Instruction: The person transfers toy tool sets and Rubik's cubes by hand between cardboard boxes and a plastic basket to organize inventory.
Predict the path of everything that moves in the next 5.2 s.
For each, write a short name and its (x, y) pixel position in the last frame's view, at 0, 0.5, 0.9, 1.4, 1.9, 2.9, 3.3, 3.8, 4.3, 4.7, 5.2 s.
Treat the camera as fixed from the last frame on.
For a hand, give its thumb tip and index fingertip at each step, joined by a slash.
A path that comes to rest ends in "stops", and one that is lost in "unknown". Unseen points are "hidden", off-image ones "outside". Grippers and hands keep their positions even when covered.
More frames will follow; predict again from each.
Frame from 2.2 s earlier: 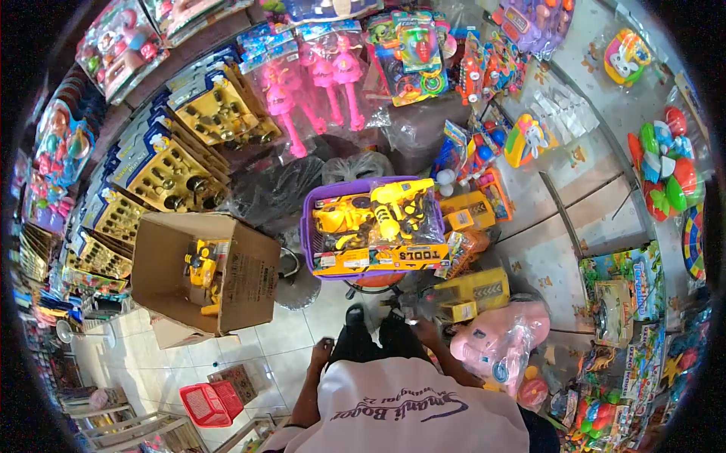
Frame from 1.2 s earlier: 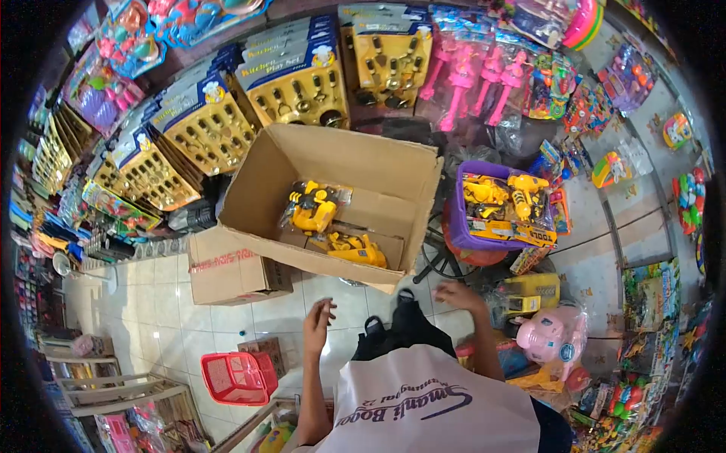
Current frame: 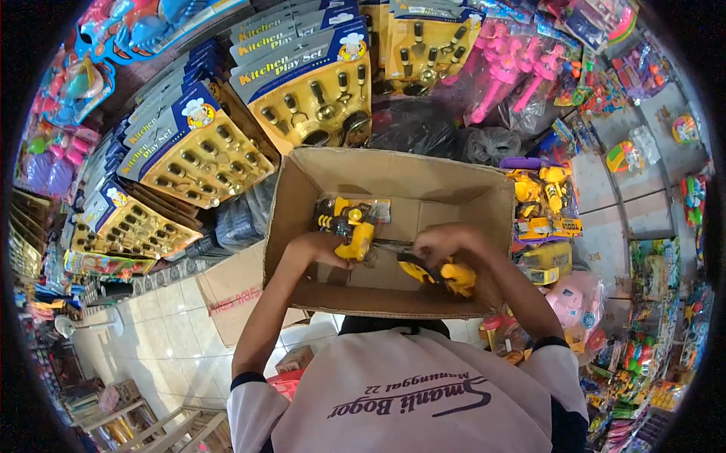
yellow toy tool set pack: (440, 272) (372, 215) (316, 213) (307, 199) (308, 195) (359, 186) (470, 198) (628, 207) (634, 195) (619, 177) hidden
yellow toy tool set pack: (352, 226) (352, 226) (352, 226) (356, 236) (368, 229) (403, 288) (507, 309) (630, 327) (636, 301) (618, 247) (579, 208)
left hand: (348, 269)/(346, 252) (310, 206)/(316, 206) (273, 210)/(268, 206) (275, 194)/(271, 183) (264, 193)/(261, 183) (304, 210)/(302, 194) (416, 256)/(413, 225) (529, 278)/(527, 234) (612, 243)/(612, 223) (611, 196)/(610, 192) (559, 168)/(558, 167)
right hand: (432, 268)/(428, 260) (425, 229)/(444, 216) (382, 195)/(381, 191) (384, 214)/(381, 198) (402, 206)/(398, 199) (486, 271)/(496, 255) (567, 226)/(576, 199) (679, 265)/(681, 247) (661, 254)/(661, 246) (620, 236)/(619, 225) (590, 197)/(585, 191)

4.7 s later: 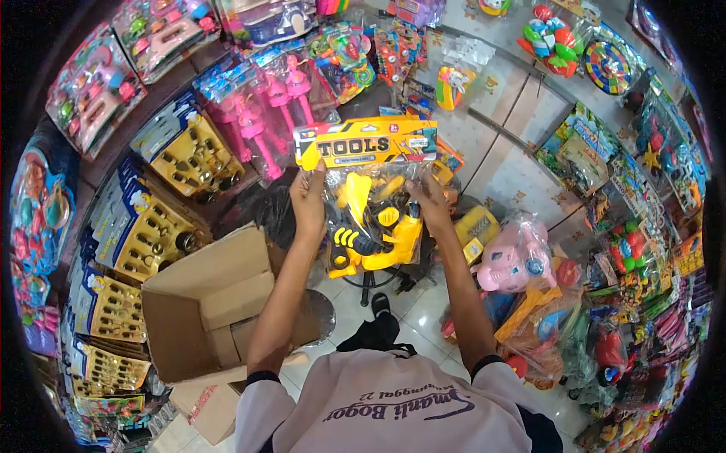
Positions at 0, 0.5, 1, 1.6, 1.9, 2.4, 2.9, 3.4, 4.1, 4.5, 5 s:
yellow toy tool set pack: (363, 125) hidden hidden (349, 208) (347, 205) (350, 213) (344, 205) stops
yellow toy tool set pack: (370, 206) (371, 181) (361, 194) (408, 161) (400, 164) (399, 177) (400, 170) (392, 168) (391, 173) (391, 184) (390, 184)
left hand: (320, 164)/(326, 159) (327, 169)/(330, 167) (309, 202)/(320, 199) (323, 206)/(306, 202) (360, 183)/(339, 174) (324, 192)/(311, 204) (316, 190)/(299, 191) (355, 193)/(341, 186) (353, 204)/(329, 197) (352, 215)/(327, 213) (346, 222)/(325, 213)
right hand: (409, 181)/(409, 168) (388, 164)/(387, 162) (369, 167)/(368, 165) (426, 137)/(426, 139) (415, 142)/(411, 140) (406, 161)/(410, 151) (413, 150)/(415, 141) (396, 161)/(397, 142) (393, 175)/(391, 161) (408, 169)/(411, 161) (406, 173)/(412, 164)

